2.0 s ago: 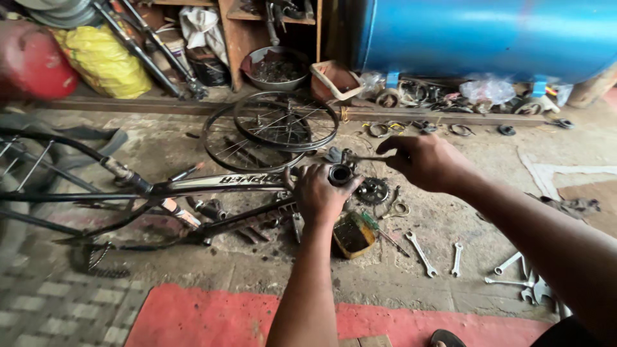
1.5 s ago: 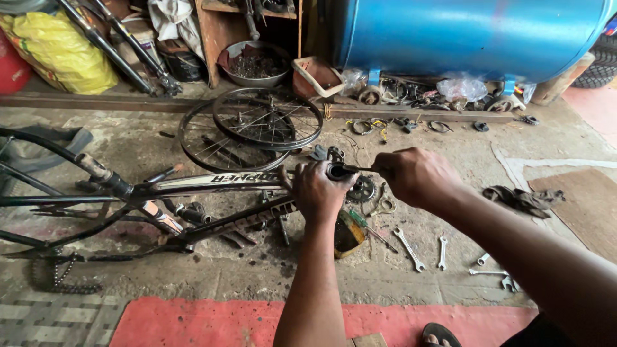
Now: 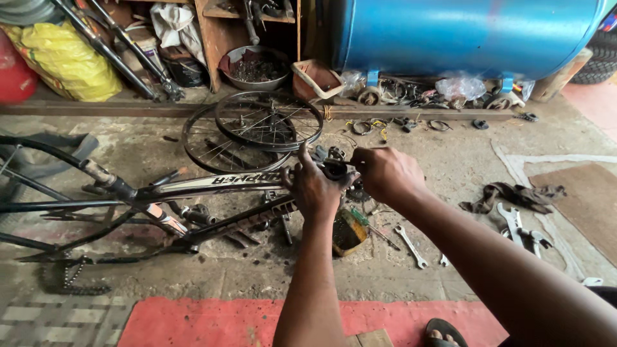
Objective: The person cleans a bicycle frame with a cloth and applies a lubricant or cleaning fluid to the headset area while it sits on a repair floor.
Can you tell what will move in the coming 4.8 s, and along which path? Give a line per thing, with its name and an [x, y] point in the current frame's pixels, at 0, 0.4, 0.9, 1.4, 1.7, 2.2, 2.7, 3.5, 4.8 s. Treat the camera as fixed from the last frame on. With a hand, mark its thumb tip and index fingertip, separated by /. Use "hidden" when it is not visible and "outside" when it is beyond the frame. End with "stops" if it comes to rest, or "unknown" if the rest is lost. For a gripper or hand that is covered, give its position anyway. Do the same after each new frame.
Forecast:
long metal file: [371, 166] [366, 168] [377, 160] [376, 166] [384, 171] [375, 151] [396, 147] [386, 140] [390, 165]
left hand: [360, 171]/[301, 142] [354, 173]/[305, 141] [354, 176]/[310, 145] [354, 173]/[312, 148] [354, 176]/[311, 148] [354, 176]/[307, 148] [352, 172]/[309, 150] [352, 172]/[323, 156] [348, 175]/[322, 156]
right hand: [362, 165]/[351, 170] [351, 167]/[350, 171] [358, 159]/[348, 157] [360, 162]/[345, 162] [366, 166]/[354, 170] [353, 151]/[342, 153] [377, 145]/[363, 153] [363, 140]/[356, 154] [360, 166]/[354, 171]

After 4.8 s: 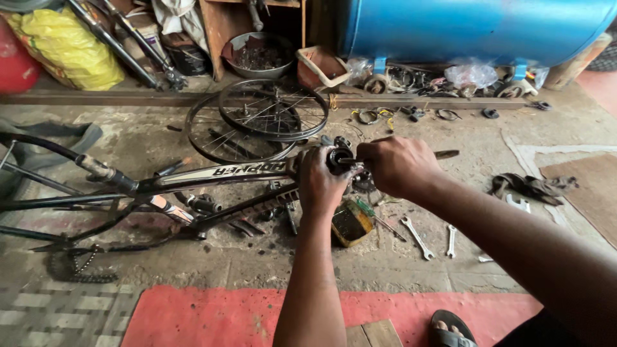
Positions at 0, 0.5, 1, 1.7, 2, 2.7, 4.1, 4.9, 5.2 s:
black and white bicycle frame: [146, 188] [148, 189] [149, 189] [153, 187] [150, 188] [152, 184] [140, 188] [166, 182] [177, 170]
long metal file: [398, 158] [391, 166] [386, 159] [379, 163] [383, 161] [387, 142] hidden [311, 154] [192, 148]
left hand: [355, 168]/[328, 149] [360, 166]/[318, 139] [359, 166]/[312, 135] [354, 168]/[311, 133] [352, 168]/[307, 134] [357, 169]/[310, 137] [252, 149]/[220, 149] [156, 145]/[148, 136] [172, 140]/[162, 132]
right hand: [367, 159]/[361, 164] [366, 157]/[358, 161] [358, 154]/[349, 154] [353, 161]/[346, 157] [357, 155]/[349, 151] [361, 140]/[352, 145] [333, 175]/[336, 143] [284, 169]/[291, 146] [182, 168]/[190, 139]

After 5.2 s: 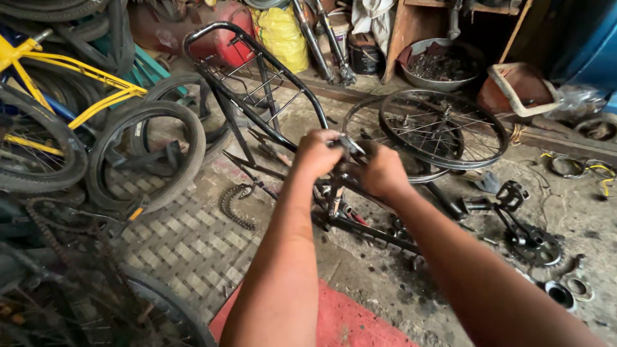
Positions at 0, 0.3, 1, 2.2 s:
black and white bicycle frame: [341, 170] [343, 175] [612, 187] outside
long metal file: [362, 154] [355, 148] hidden outside
left hand: [347, 142]/[341, 132] [257, 99]/[259, 108] [552, 8]/[550, 38] outside
right hand: [347, 170]/[362, 145] [337, 156]/[353, 147] outside outside

